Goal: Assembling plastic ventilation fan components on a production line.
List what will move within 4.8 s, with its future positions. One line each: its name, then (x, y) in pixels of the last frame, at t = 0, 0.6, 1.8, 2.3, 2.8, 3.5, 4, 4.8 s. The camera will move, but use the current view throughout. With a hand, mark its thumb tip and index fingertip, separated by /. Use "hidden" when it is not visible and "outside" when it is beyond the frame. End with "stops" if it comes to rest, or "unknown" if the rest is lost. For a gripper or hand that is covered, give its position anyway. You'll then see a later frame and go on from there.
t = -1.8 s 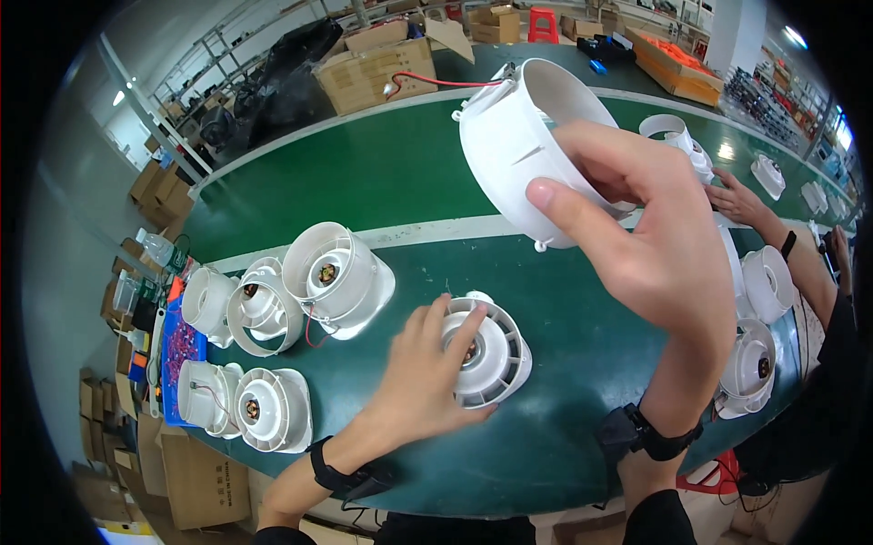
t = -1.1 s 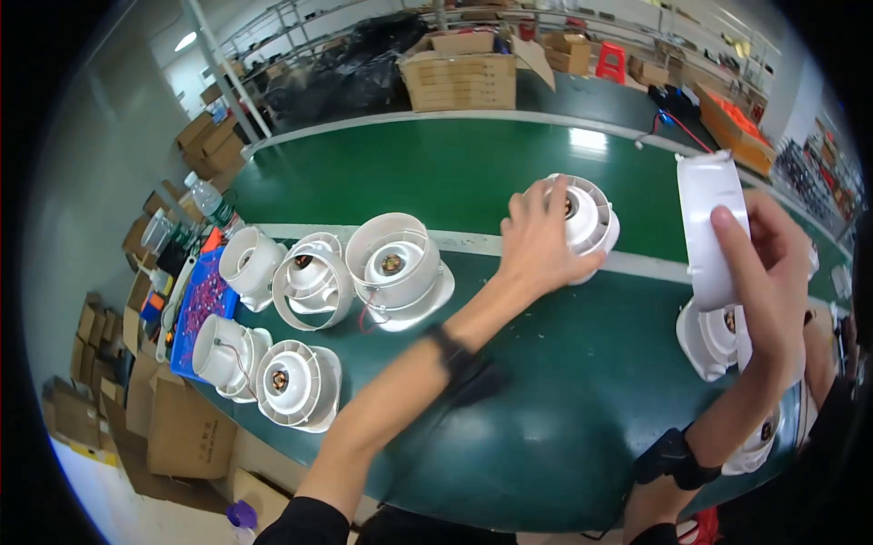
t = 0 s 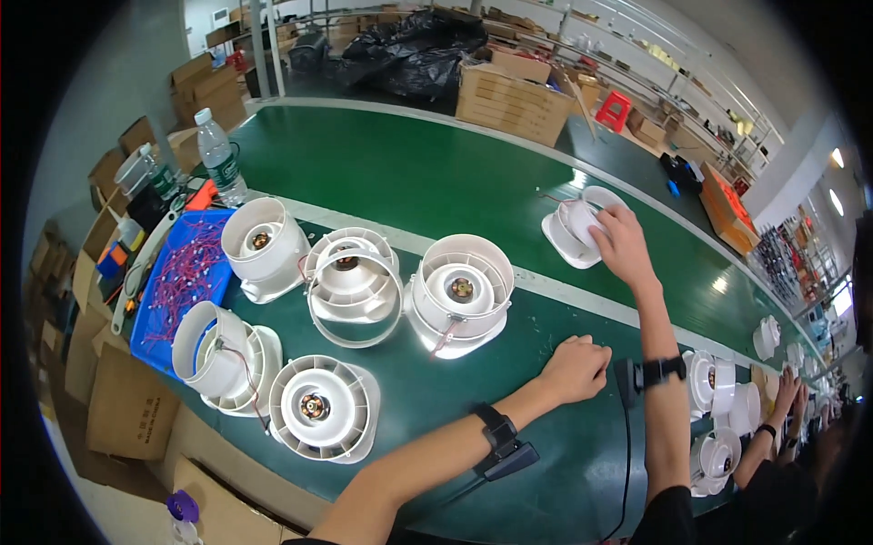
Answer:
white plastic fan ring with red wire: (599, 218) (638, 241) stops
white plastic fan ring with red wire: (464, 282) (464, 282) (538, 292) (586, 289) (632, 275) (651, 254) (670, 265) (670, 298)
white fan base with motor: (458, 312) (458, 312) (500, 319) (564, 318) (584, 320) stops
left hand: (601, 373)/(599, 369) (604, 371)/(604, 363) (610, 372)/(611, 359) (609, 424)/(591, 414) (658, 224)/(649, 203) (682, 337)/(688, 188) (695, 326)/(699, 199) (708, 279)/(700, 213)
right hand: (594, 231)/(598, 222) (491, 322)/(488, 291) (564, 338)/(558, 323) (605, 342)/(606, 336) (652, 329)/(640, 338) (688, 343)/(692, 292) (751, 311)/(733, 287) (645, 378)/(658, 357)

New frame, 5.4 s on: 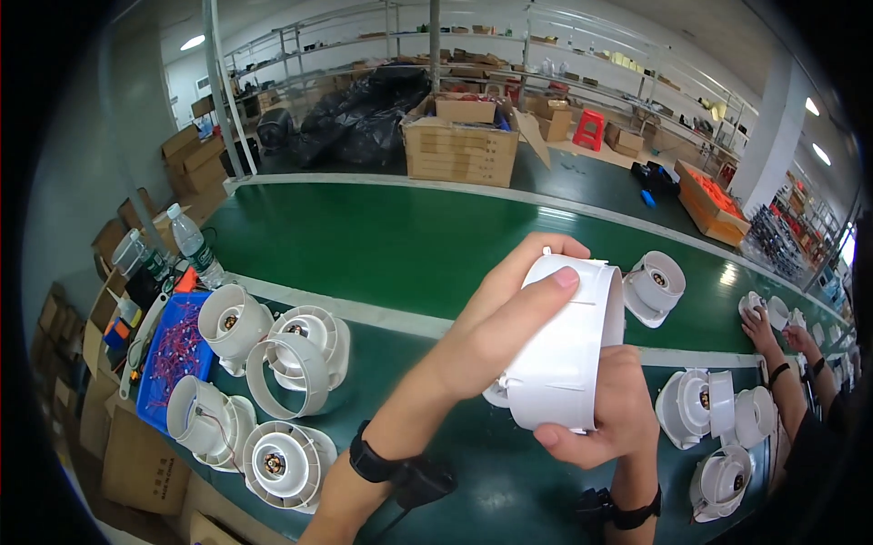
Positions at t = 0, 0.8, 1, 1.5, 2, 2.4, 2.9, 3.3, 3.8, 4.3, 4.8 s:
white plastic fan ring with red wire: (565, 343) (637, 328) (649, 323) (741, 316) (648, 320) (744, 318) (827, 343) (643, 308) (608, 288) (586, 285) (643, 306)
white fan base with motor: (501, 388) (501, 388) (501, 388) (501, 388) (501, 388) (501, 388) (501, 388) (543, 362) (496, 278) (472, 268) (541, 301)
left hand: (570, 278)/(584, 259) (517, 325)/(514, 305) (523, 338)/(522, 310) (545, 284)/(545, 237) (530, 278)/(551, 254) (548, 274)/(542, 262) (517, 263)/(496, 286) (522, 398)/(544, 310) (493, 299)/(467, 239) (443, 280)/(423, 235) (527, 352)/(532, 343)
right hand: (534, 429)/(549, 407) (567, 332)/(572, 326) (561, 332)/(568, 325) (671, 308)/(639, 286) (637, 314)/(595, 301) (703, 302)/(674, 289) (650, 317)/(630, 308) (599, 324)/(601, 315) (597, 316)/(599, 315) (562, 330)/(575, 304) (597, 300)/(596, 298)

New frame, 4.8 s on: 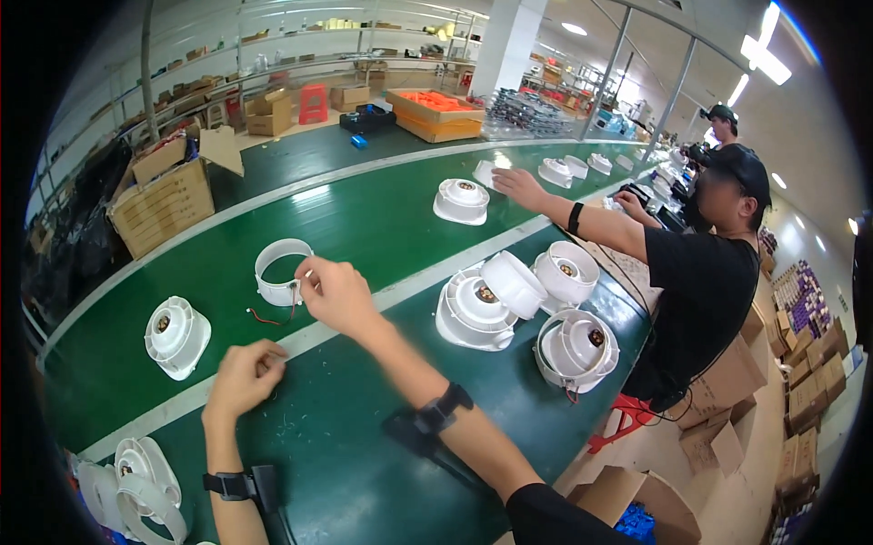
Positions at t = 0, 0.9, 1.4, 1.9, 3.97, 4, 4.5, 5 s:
white plastic fan ring with red wire: (578, 347) (578, 347) (599, 348) (584, 366) (309, 412) (311, 412) (309, 423) (332, 418)
white fan base with motor: (574, 357) (574, 357) (569, 350) (543, 369) (222, 372) (224, 372) (225, 392) (248, 390)
left hand: (279, 367)/(280, 355) (288, 365)/(289, 356) (284, 360)/(286, 355) (283, 363)/(285, 357) (250, 404)/(239, 332) (249, 401)/(240, 333) (234, 428)/(229, 355) (230, 377)/(246, 349)
right hand: (305, 278)/(305, 277) (596, 349)/(615, 331) (616, 339)/(621, 338) (604, 344)/(608, 347) (314, 334)/(276, 295) (314, 334)/(276, 295) (311, 350)/(266, 313) (316, 352)/(280, 308)

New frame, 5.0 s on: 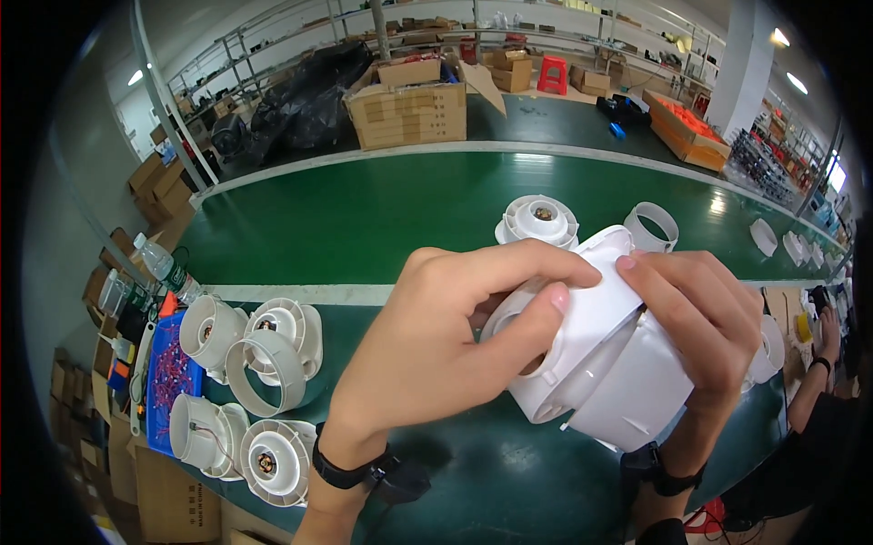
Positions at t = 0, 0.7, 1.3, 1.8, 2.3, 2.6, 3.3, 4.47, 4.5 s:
white plastic fan ring with red wire: (636, 388) (612, 385) (599, 395) (597, 401) (599, 393) (619, 325) (634, 254) (482, 201) (478, 201)
white fan base with motor: (566, 327) (549, 353) (498, 373) (499, 381) (484, 374) (475, 327) (421, 253) (437, 230) (435, 229)
left hand: (547, 305)/(570, 285) (512, 329)/(517, 313) (500, 354)/(483, 351) (493, 351)/(487, 343) (498, 343)/(486, 339) (523, 242)/(503, 242) (458, 223)/(439, 214) (441, 257)/(429, 241) (437, 258)/(424, 242)
right hand: (631, 319)/(639, 265) (624, 343)/(615, 293) (607, 347)/(596, 324) (601, 355)/(587, 326) (600, 343)/(590, 318) (608, 286)/(607, 245) (657, 228)/(658, 207) (498, 186)/(502, 214) (493, 186)/(500, 215)

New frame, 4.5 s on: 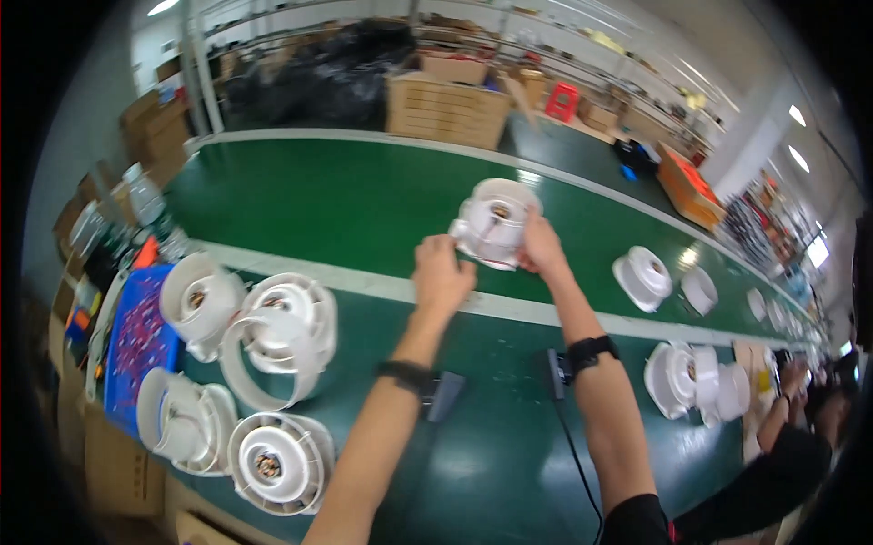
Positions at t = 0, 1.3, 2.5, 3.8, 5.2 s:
white plastic fan ring with red wire: (503, 214) (552, 211) stops
white fan base with motor: (488, 236) (579, 253) stops
white fan base with motor: (280, 462) (280, 462) (280, 462) (527, 324) (555, 370)
left hand: (463, 261)/(453, 243) (458, 256)/(457, 254) (565, 498)/(565, 466) (466, 289)/(506, 286) (523, 312)/(539, 285)
right hand: (529, 205)/(523, 232) (508, 253)/(501, 243) (532, 318)/(544, 345) (573, 308)/(530, 292) (594, 296)/(573, 266)

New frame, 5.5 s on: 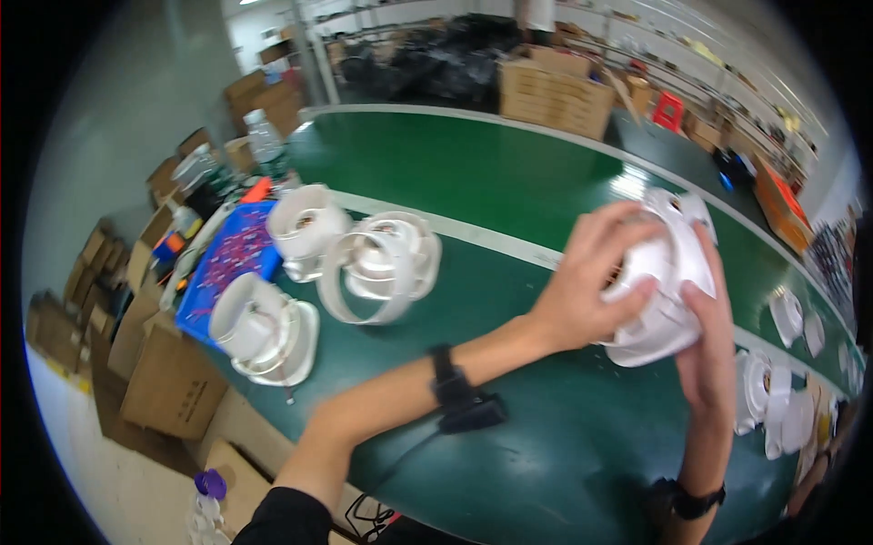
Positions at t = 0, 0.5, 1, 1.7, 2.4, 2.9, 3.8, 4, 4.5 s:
white fan base with motor: (655, 286) (817, 134) hidden (765, 130) (696, 34) (733, 177) (701, 186) (705, 202) (688, 180)
left hand: (646, 287)/(650, 225) (727, 268)/(709, 85) (694, 223)/(674, 111) (638, 110)/(623, 72) (654, 216)/(595, 60) (630, 279)/(674, 158) (630, 261)/(677, 146) (653, 226)/(652, 95) (610, 131)/(591, 101)
right hand: (691, 280)/(689, 222) (804, 197)/(773, 174) (769, 207)/(721, 192) (690, 288)/(712, 192) (716, 235)/(726, 151) (672, 231)/(660, 167) (682, 217)/(661, 152) (699, 214)/(680, 155) (693, 202)/(681, 147)

